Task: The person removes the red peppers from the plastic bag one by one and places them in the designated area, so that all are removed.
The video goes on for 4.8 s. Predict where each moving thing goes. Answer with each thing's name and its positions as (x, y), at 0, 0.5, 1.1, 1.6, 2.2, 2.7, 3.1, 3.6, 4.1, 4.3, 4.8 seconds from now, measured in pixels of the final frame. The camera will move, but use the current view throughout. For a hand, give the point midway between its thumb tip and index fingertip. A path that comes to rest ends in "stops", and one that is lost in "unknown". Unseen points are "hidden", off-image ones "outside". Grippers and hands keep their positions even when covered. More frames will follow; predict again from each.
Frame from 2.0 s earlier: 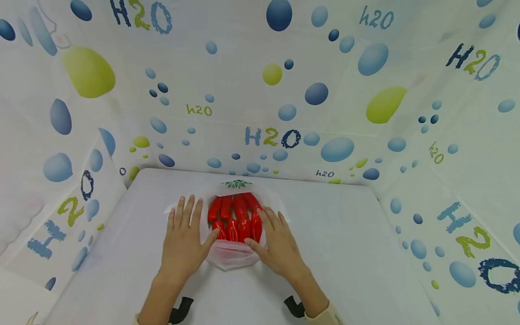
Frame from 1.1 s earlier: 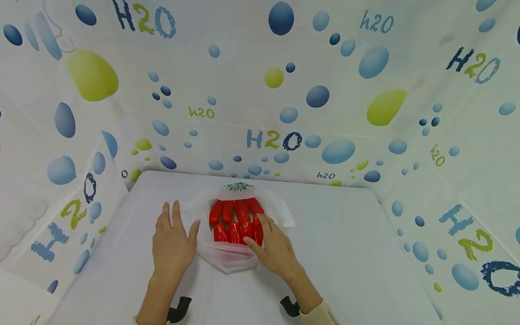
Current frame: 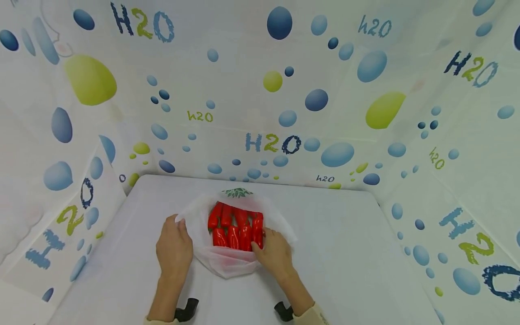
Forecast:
red pepper: (258, 230) (257, 232) (259, 232) (258, 229) (257, 224) (259, 223) (267, 219) (282, 217) (293, 215) (298, 213) (308, 214)
left hand: (174, 219) (178, 219) (180, 221) (182, 220) stops
right hand: (252, 237) (252, 238) (253, 245) (253, 236) (252, 232) (254, 230) (262, 225) (276, 219) (288, 215) (293, 214) (302, 215)

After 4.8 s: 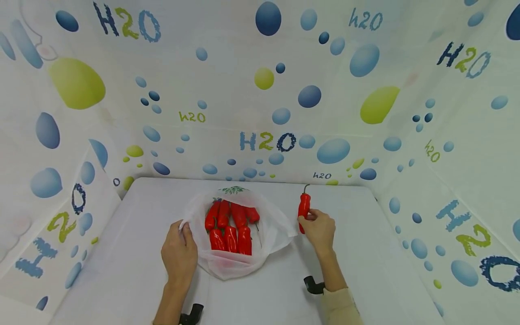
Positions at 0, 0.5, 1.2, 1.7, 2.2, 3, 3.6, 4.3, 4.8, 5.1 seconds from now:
red pepper: (304, 212) (311, 211) (314, 208) (317, 206) stops
right hand: (299, 213) (306, 212) (310, 210) (314, 208) (318, 211) (315, 202) (299, 202) (262, 224) (244, 240) (240, 243)

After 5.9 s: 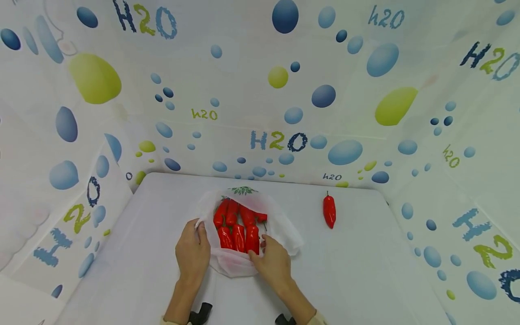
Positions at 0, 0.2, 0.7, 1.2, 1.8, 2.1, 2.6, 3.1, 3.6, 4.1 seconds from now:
red pepper: (252, 240) (252, 240) (251, 241) (251, 240) (254, 235) (256, 234) (262, 225) (271, 219) (283, 212) (293, 209)
right hand: (248, 245) (248, 246) (247, 252) (247, 249) (248, 240) (250, 235) (256, 228) (265, 221) (278, 213) (289, 210)

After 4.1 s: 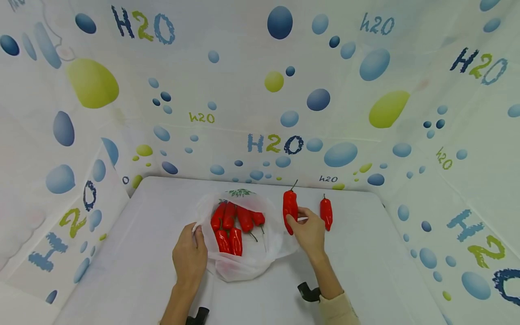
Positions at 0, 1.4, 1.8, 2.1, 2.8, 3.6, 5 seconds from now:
red pepper: (290, 211) (306, 212) (309, 212) (312, 213) stops
right hand: (286, 212) (301, 215) (305, 214) (309, 215) (312, 215) (312, 206) (267, 223)

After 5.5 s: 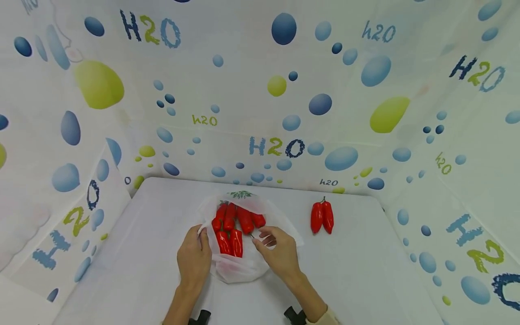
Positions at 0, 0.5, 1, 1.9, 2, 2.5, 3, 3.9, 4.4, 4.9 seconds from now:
red pepper: (236, 244) (236, 244) (236, 244) (236, 246) (236, 246) (237, 244) (239, 238) (246, 228) (259, 220) (275, 212)
right hand: (249, 236) (239, 246) (235, 249) (232, 259) (232, 259) (235, 256) (236, 249) (243, 237) (255, 228) (270, 220)

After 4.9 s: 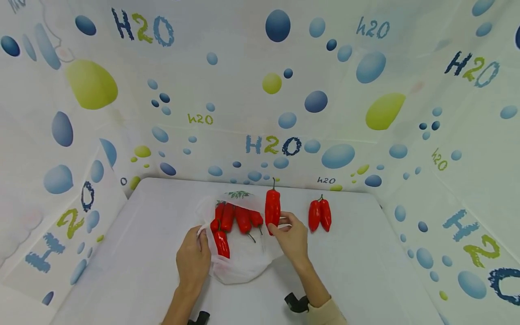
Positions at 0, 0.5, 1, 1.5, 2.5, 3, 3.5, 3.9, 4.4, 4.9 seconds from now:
red pepper: (272, 210) (287, 204) (294, 205) (299, 206) (303, 212) stops
right hand: (267, 219) (282, 212) (289, 212) (295, 213) (299, 221) (300, 226) (302, 220) (294, 213) (274, 217) (247, 232)

